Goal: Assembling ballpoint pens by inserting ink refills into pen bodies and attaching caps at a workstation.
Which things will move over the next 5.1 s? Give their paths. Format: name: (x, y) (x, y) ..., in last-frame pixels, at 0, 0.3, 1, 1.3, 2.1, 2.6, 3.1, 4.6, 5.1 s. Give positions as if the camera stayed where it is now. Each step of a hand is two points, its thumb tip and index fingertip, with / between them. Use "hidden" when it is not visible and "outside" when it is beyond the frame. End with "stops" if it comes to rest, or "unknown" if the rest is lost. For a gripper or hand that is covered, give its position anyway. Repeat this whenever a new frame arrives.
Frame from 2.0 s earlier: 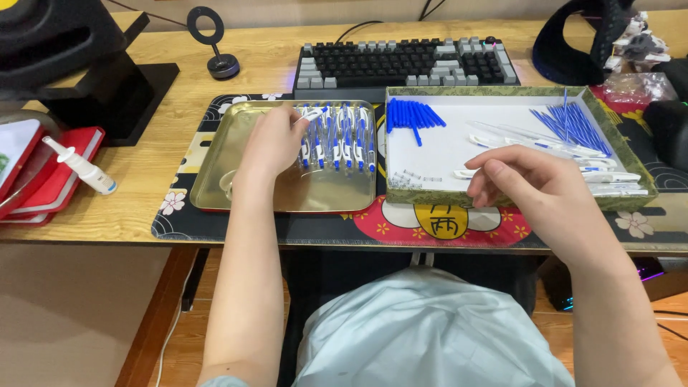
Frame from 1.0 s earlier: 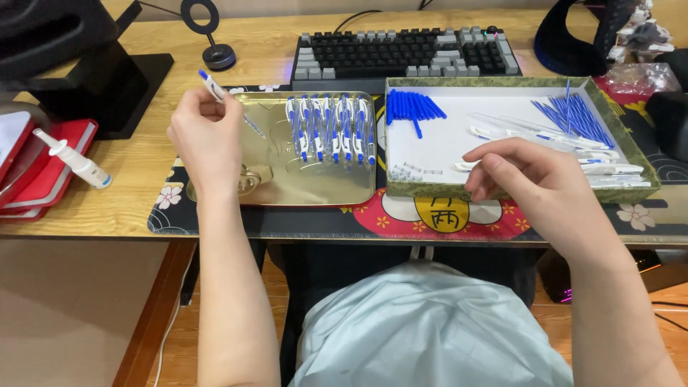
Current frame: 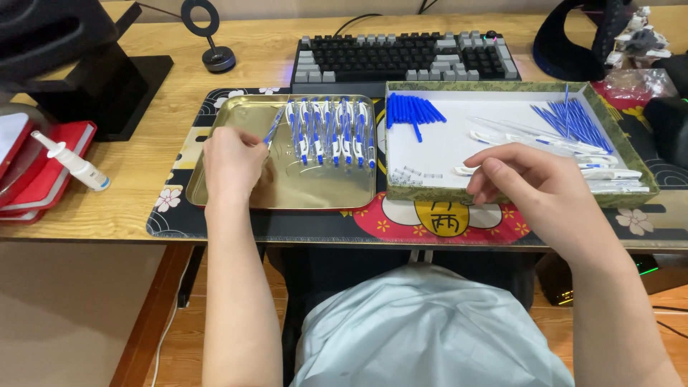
assembled blue and white pen: (271, 131) (281, 133) (287, 134) stops
clear pen barrel with white clip: hidden hidden hidden (529, 168) (451, 113) (405, 100) (395, 108) (399, 150) (397, 149)
small metal spring: hidden hidden hidden hidden hidden hidden (406, 173) (429, 124) (434, 115)
left hand: (252, 150)/(262, 151) (264, 150)/(278, 163) (276, 127)/(270, 159) (279, 129)/(279, 164) (405, 129)/(414, 123) (376, 112)/(369, 84) (369, 114)/(362, 90) (425, 148)/(427, 118) (426, 145)/(429, 117)
right hand: (488, 162)/(464, 173) (502, 153)/(482, 161) (517, 173)/(522, 170) (524, 169)/(522, 171) (484, 110)/(488, 105) (418, 175)/(413, 165) (408, 177)/(404, 171) (435, 108)/(424, 107) (441, 104)/(431, 105)

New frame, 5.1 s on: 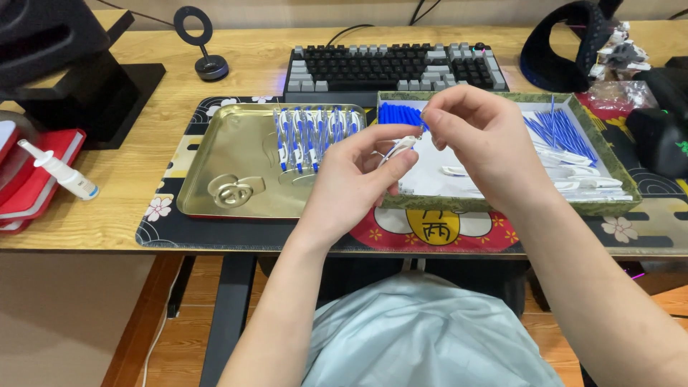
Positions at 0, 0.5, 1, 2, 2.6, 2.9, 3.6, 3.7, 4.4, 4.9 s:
clear pen barrel with white clip: (387, 159) (386, 159) (378, 155) (377, 155) (379, 156) (381, 156) (367, 161) (369, 163) (381, 172) (383, 173)
thin blue ink refill: hidden hidden hidden hidden (523, 114) (509, 83) (424, 138) (423, 144) (424, 162) (429, 167)
left hand: (415, 155)/(418, 128) (413, 156)/(416, 131) (404, 148)/(413, 132) (401, 152)/(410, 136) (404, 153)/(413, 137) (404, 152)/(413, 138) (399, 148)/(405, 145) (404, 150)/(408, 150) (418, 167)/(421, 168) (421, 170)/(421, 172)
right hand: (429, 115)/(420, 116) (421, 123)/(415, 122) (464, 126)/(462, 131) (536, 128)/(536, 128) (523, 125)/(523, 107) (522, 90)/(508, 76) (440, 142)/(423, 139) (439, 146)/(424, 145) (439, 160)/(420, 161) (442, 165)/(427, 159)

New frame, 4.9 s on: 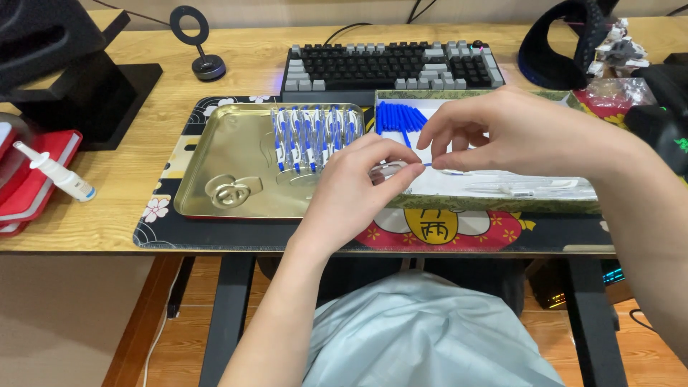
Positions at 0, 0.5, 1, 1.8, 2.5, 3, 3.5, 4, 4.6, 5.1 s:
clear pen barrel with white clip: (381, 171) (390, 175) (384, 170) (372, 164) (368, 163) (375, 164) (373, 162) (373, 164) (376, 166) (380, 170)
thin blue ink refill: (427, 164) (424, 168) (390, 166) hidden hidden hidden hidden hidden hidden hidden
blue plastic pen plunger: hidden hidden hidden (425, 120) (431, 92) (446, 105) (465, 123) (460, 129) (449, 136) (450, 129)
left hand: (418, 167)/(418, 170) (428, 174)/(426, 172) (424, 162)/(424, 162) (406, 151)/(411, 145) (403, 152)/(408, 150) (413, 155)/(419, 153) (405, 143)/(414, 146) (406, 147)/(413, 146) (411, 150)/(421, 149) (417, 152)/(427, 147)
right hand: (439, 163)/(425, 156) (435, 161)/(419, 158) (442, 42)/(436, 72) (430, 126)/(431, 125) (436, 110)/(432, 86) (453, 116)/(432, 105) (441, 128)/(437, 119) (440, 135)/(435, 137) (433, 150)/(436, 142) (434, 143)/(429, 145)

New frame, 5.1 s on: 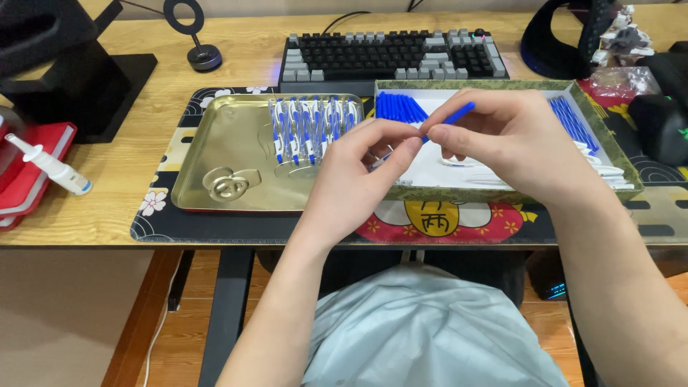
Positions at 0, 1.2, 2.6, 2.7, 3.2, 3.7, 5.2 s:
blue plastic pen plunger: (448, 120) (437, 119) (436, 118) (435, 119) (440, 127) (438, 126) (406, 122)
left hand: (414, 144)/(424, 138) (417, 141)/(421, 133) (415, 140)/(421, 132) (413, 140)/(420, 132) (422, 146)/(428, 138) (419, 144)/(429, 135) (407, 127)/(406, 127)
right hand: (432, 135)/(427, 136) (451, 112)/(445, 106) (452, 110)/(460, 102) (454, 106)/(459, 107) (457, 112)/(465, 113) (457, 112)/(462, 113) (441, 138)/(422, 120)

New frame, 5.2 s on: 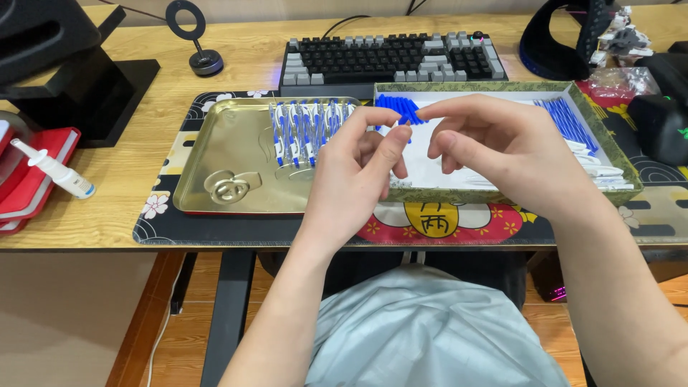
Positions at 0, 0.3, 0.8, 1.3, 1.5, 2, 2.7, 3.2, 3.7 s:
clear pen barrel with white clip: (374, 154) (377, 155) (376, 154) (375, 150) (376, 147) (377, 143) (389, 175) (361, 168) (363, 162)
blue plastic pen plunger: (404, 125) (412, 126) (407, 127) (402, 119) (388, 110) (383, 109) (403, 117) hidden hidden
left hand: (405, 129)/(404, 130) (409, 139)/(405, 144) (407, 137)/(403, 142) (401, 130)/(400, 136) (397, 128)/(394, 92) (391, 129)/(398, 99) (411, 139)/(397, 78) (377, 120)/(384, 120) (384, 126)/(395, 110)
right hand: (439, 140)/(420, 122) (441, 139)/(425, 133) (442, 138)/(425, 143) (443, 140)/(429, 149) (444, 144)/(427, 152) (640, 101)/(630, 101) (633, 131)/(672, 99) stops

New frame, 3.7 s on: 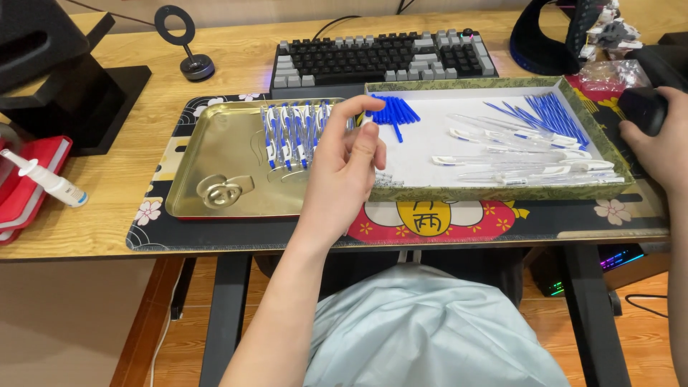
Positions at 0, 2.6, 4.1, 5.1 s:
clear pen barrel with white clip: (354, 161) (256, 135) (248, 135) (248, 135)
clear pen barrel with white clip: hidden hidden (408, 119) (357, 117)
black computer mouse: (648, 114) (633, 112) (627, 125) (627, 125)
left hand: (373, 125)/(384, 108) (262, 124)/(260, 129) (386, 137)/(395, 122) (322, 107)/(339, 110)
right hand: (625, 122)/(662, 87) (602, 96)/(626, 68) (441, 114)/(437, 111) (388, 181)/(389, 184)

